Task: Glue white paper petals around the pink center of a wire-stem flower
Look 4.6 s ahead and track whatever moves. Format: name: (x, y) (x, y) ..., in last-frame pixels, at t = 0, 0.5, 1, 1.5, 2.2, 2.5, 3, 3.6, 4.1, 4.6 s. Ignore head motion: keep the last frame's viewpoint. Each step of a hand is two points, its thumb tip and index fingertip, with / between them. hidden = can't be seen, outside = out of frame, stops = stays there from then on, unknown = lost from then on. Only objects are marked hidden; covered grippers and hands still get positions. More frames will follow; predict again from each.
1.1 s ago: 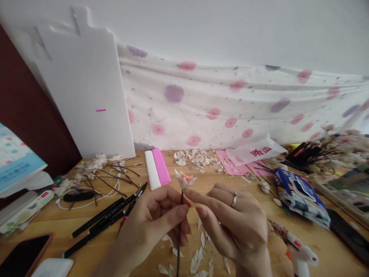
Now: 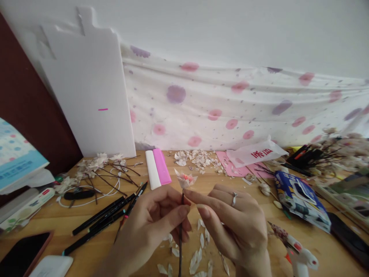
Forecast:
right hand: (199, 203)/(186, 194) (203, 205)/(189, 195) (205, 202)/(190, 195) (209, 202)/(192, 195) (210, 203)/(193, 195) (212, 204)/(193, 192) (214, 205)/(195, 192) (209, 208)/(192, 194) (211, 213)/(190, 195) (203, 218)/(187, 199)

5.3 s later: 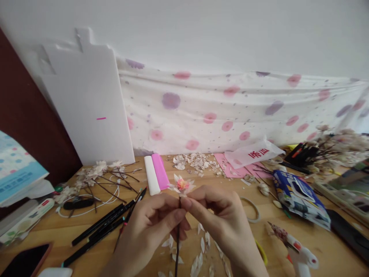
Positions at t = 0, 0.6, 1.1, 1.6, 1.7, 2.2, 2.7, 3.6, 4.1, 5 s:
pink and white flower on a brown wire stem: (180, 202) (172, 193) (175, 199) (177, 205) (177, 205) (175, 202) (164, 193) (167, 206) (168, 202) (174, 204)
left hand: (188, 207)/(188, 217) (184, 197)/(180, 203) (175, 198)/(178, 208) (173, 200)/(178, 218) (171, 200)/(176, 220) (164, 197)/(173, 208) (157, 192)/(169, 188) (161, 201)/(174, 202) (179, 208)/(178, 207) (178, 211)/(182, 214)
right hand: (180, 198)/(179, 215) (327, 174)/(305, 202) (193, 203)/(189, 217) (191, 200)/(186, 219) (189, 199)/(185, 220) (187, 198)/(177, 217) (200, 182)/(208, 200) (219, 188)/(228, 211) (229, 180)/(228, 215) (265, 191)/(256, 203)

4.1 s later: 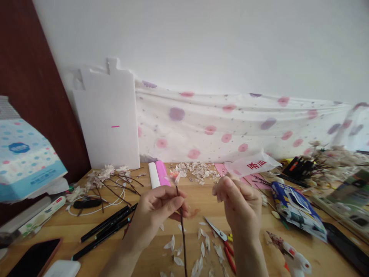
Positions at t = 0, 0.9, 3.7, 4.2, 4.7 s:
pink and white flower on a brown wire stem: (178, 192) (182, 194) (186, 210) (192, 219) (186, 215)
white hot glue gun with red spots: (294, 256) (294, 256) (294, 256) (292, 260) (290, 263)
left hand: (186, 196)/(184, 198) (185, 198)/(188, 202) (191, 218)/(191, 214) (198, 229)/(200, 229) (180, 208)/(189, 225)
right hand: (225, 177)/(224, 205) (248, 182)/(242, 190) (320, 274)/outside unknown

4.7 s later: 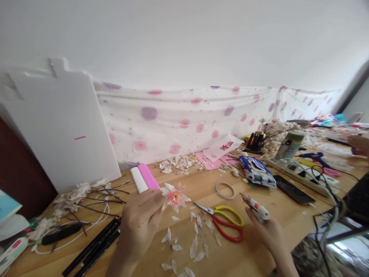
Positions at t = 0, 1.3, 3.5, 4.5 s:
pink and white flower on a brown wire stem: (172, 200) (190, 211) (201, 223) (203, 225)
white hot glue gun with red spots: (258, 211) (244, 266) (236, 256) hidden
left hand: (166, 197)/(176, 208) (199, 219)/(199, 223) (217, 236)/(210, 236) (213, 238)/(210, 239)
right hand: (246, 205)/(246, 212) outside/(235, 258) (236, 266)/(244, 272) unknown

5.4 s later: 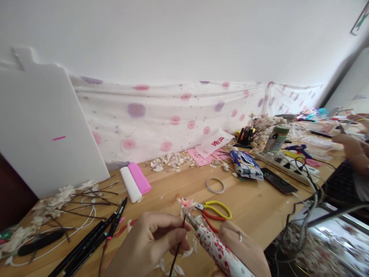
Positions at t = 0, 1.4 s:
white hot glue gun with red spots: (220, 252) (243, 200)
right hand: outside/(220, 263) (234, 201)/(245, 204)

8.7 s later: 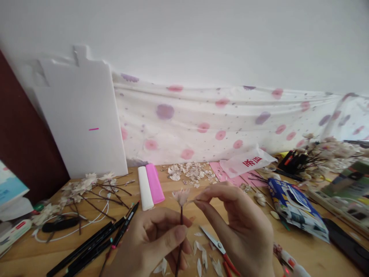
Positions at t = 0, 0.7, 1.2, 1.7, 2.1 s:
small white paper petal: (193, 201) (189, 199) (189, 200) (188, 201) (185, 199)
right hand: (200, 200)/(202, 198) (198, 199)/(199, 200) (199, 199)/(200, 197) (198, 200)/(199, 197) (192, 199)/(205, 204)

